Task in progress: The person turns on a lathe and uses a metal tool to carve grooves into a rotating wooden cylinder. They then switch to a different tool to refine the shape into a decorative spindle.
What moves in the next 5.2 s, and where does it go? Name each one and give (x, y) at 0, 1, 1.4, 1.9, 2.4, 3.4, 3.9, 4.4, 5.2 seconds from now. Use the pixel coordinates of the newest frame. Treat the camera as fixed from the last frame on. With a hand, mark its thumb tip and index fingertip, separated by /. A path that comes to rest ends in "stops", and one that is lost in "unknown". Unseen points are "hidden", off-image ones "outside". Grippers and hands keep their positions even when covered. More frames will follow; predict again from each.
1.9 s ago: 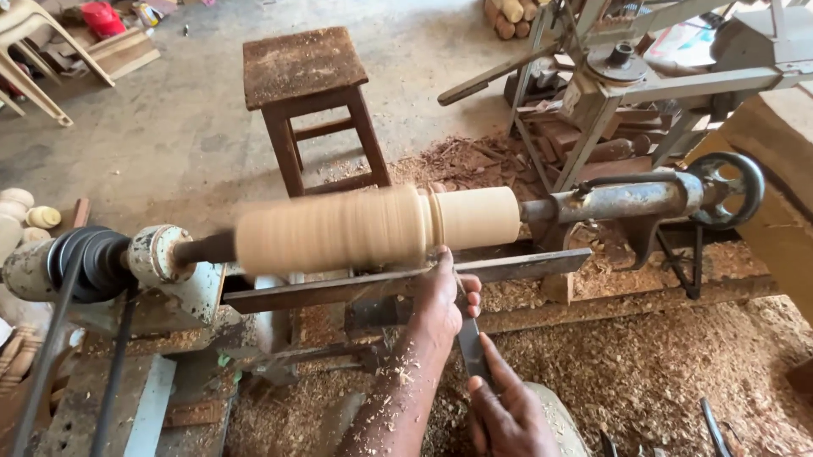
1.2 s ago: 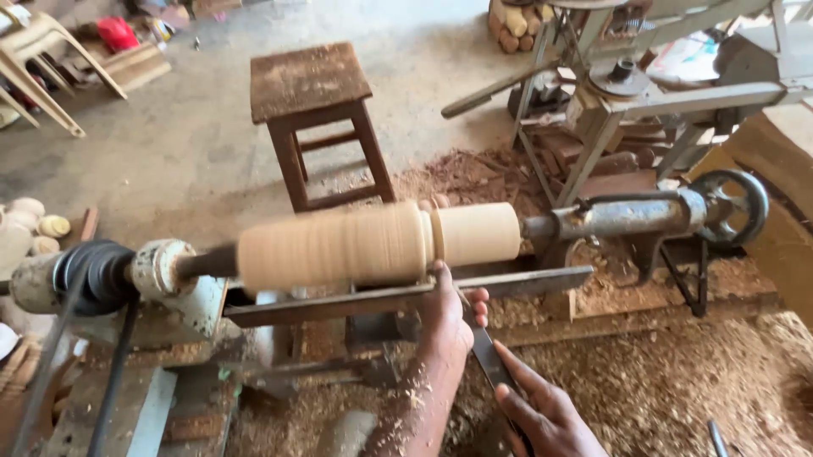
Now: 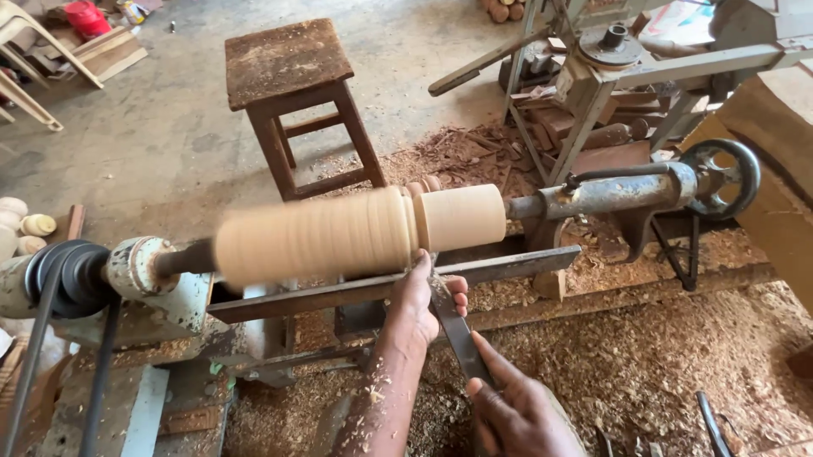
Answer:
short flat metal chisel: (464, 345) (455, 349) (453, 347) (475, 322) (471, 326) (462, 347) (481, 339) (458, 345) (480, 353)
left hand: (422, 252)/(441, 263) (416, 248)/(434, 260) (414, 250)/(430, 260) (413, 252)/(433, 262) (413, 251)/(433, 261) (410, 249)/(436, 265) (427, 249)/(459, 267) (413, 254)/(432, 261) (415, 260)/(438, 269)
right hand: (472, 383)/(477, 336) (459, 389)/(462, 346) (456, 380)/(458, 339) (500, 346)/(484, 319) (494, 357)/(482, 328) (468, 385)/(466, 342) (484, 371)/(491, 328) (445, 371)/(449, 335) (475, 384)/(475, 338)

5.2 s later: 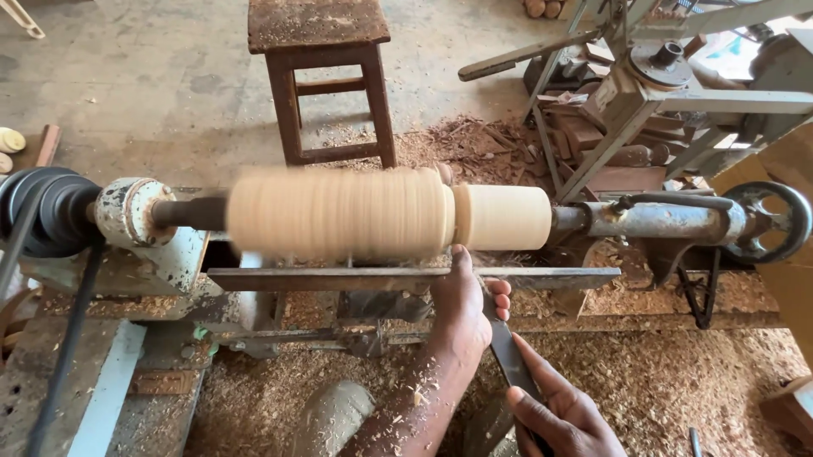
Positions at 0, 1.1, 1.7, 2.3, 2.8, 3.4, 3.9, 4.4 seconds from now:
short flat metal chisel: (511, 358) (476, 351) (488, 357) (516, 347) outside outside hidden hidden
left hand: (455, 246)/(474, 260) (461, 249)/(469, 263) (467, 242)/(491, 270) (449, 241)/(478, 262) (473, 410)/(477, 369) outside/(433, 447) outside outside
right hand: (506, 391)/(506, 340) (455, 389)/(477, 344) (482, 403)/(496, 353) (522, 384)/(516, 338) outside outside outside outside/(712, 441)

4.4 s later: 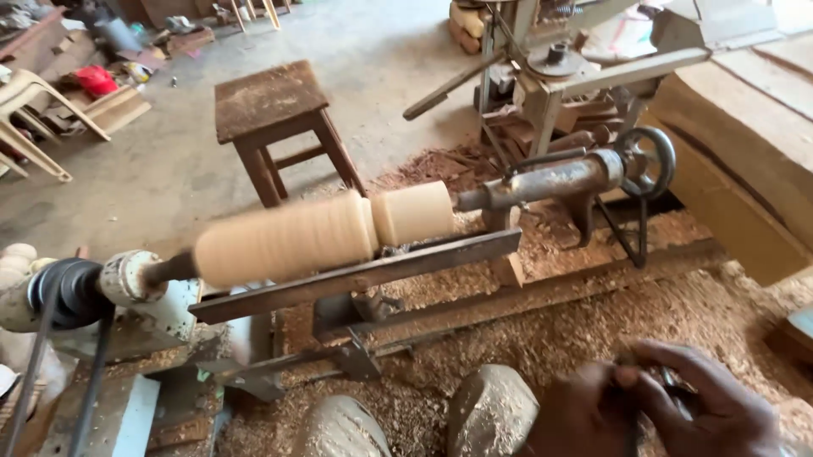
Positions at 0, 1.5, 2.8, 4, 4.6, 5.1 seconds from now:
long wide flat metal chisel: (661, 387) (511, 334) (514, 338) (519, 333) (527, 327) (517, 335)
left hand: (610, 431)/(604, 421) (448, 233)/(468, 249) (441, 235)/(475, 256) (454, 235)/(471, 249) (435, 240)/(458, 249) (444, 239)/(463, 249)
right hand: (628, 388)/(635, 366) (532, 386)/(530, 344) (550, 376)/(542, 355) (529, 359)/(532, 334) (550, 355)/(541, 336) (542, 370)/(545, 345)

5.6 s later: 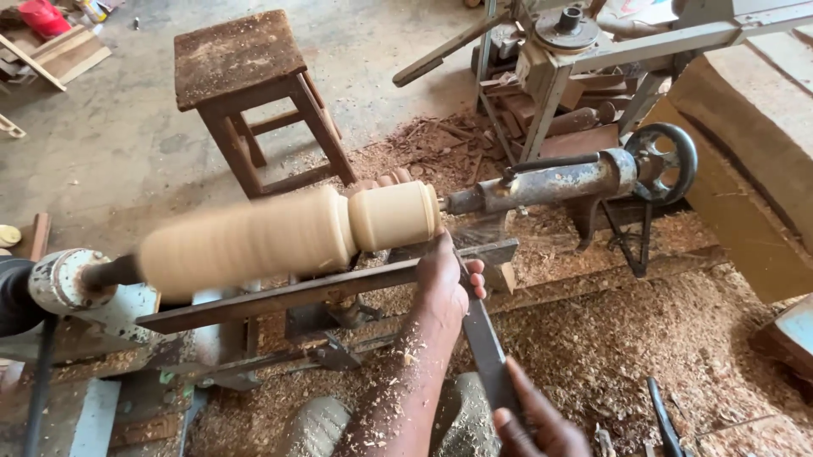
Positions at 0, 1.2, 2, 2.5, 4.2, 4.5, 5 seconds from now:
long wide flat metal chisel: (488, 355) (507, 335) (506, 338) (490, 348) (482, 345) (510, 339) (490, 345)
left hand: (438, 230)/(449, 243) (419, 232)/(443, 246) (420, 231)/(443, 248) (431, 230)/(449, 248) (419, 237)/(453, 255) (408, 239)/(443, 252) (413, 238)/(439, 253)
right hand: (502, 420)/(510, 375) (539, 380)/(527, 350) (534, 389)/(527, 354) (510, 402)/(521, 358) (519, 413)/(513, 380) (545, 383)/(527, 354) (516, 406)/(518, 356)

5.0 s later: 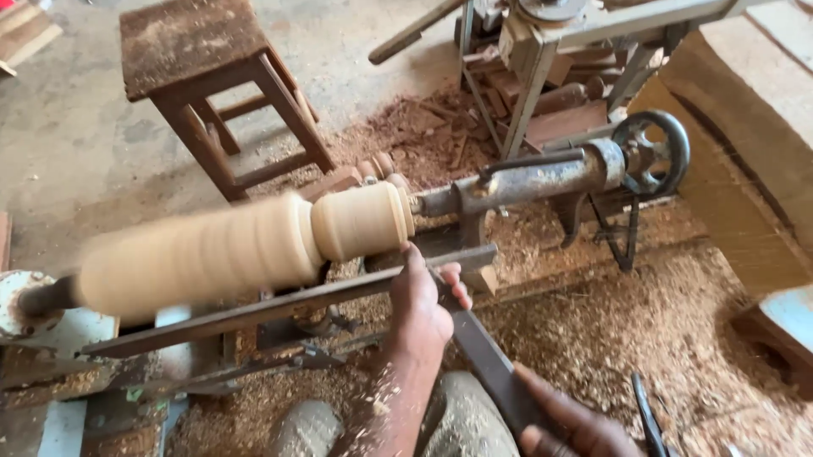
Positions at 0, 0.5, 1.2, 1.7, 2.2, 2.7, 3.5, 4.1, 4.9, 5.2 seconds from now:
long wide flat metal chisel: (490, 368) (481, 379) (454, 386) (472, 379) (504, 380) (488, 373) (457, 401) outside outside outside
left hand: (404, 251)/(434, 264) (418, 242)/(434, 255) (415, 253)/(449, 277) (411, 252)/(451, 276) (404, 251)/(451, 272) (412, 252)/(435, 264) (391, 249)/(433, 273) (400, 408)/(410, 378) outside outside
right hand: (518, 436)/(521, 378) (492, 451)/(498, 388) (508, 436)/(494, 402) (508, 442)/(502, 397) unknown

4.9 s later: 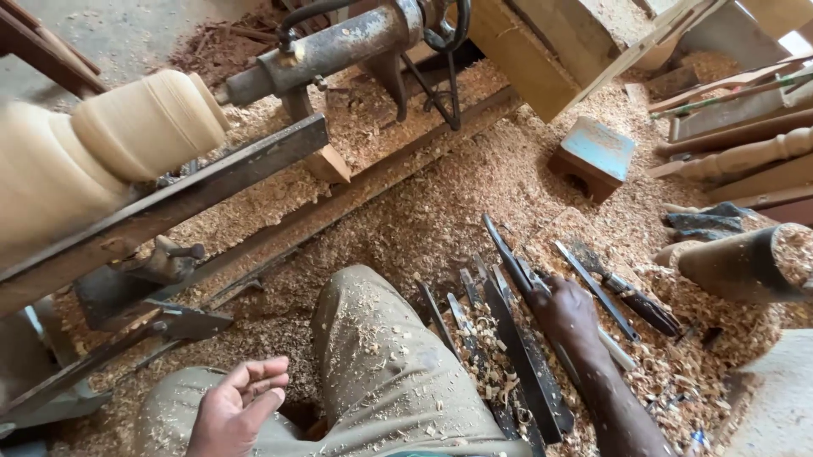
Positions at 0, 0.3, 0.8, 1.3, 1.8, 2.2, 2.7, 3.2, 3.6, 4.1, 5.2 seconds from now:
short flat metal chisel: (539, 284) (544, 292) (546, 293) (549, 286) (278, 273) (246, 226) (247, 210) (248, 223) (251, 210) (253, 203) (251, 210)
left hand: (276, 396)/(282, 367) (279, 389)/(282, 374) (288, 384)/(289, 373) (306, 356)/(306, 347) (231, 167)/(270, 186) (190, 147)/(240, 148) (169, 136)/(221, 146) (199, 127)/(249, 149) (178, 133)/(220, 146) (179, 138)/(217, 149) (189, 131)/(232, 146)
right hand: (535, 294)/(540, 292) (539, 294)/(553, 294) (546, 303)/(549, 300) (552, 291)/(559, 288) (329, 294)/(327, 256) (254, 246)/(257, 209) (250, 223)/(253, 196) (241, 239)/(257, 197) (241, 223)/(249, 187) (250, 213)/(256, 183) (246, 225)/(256, 195)

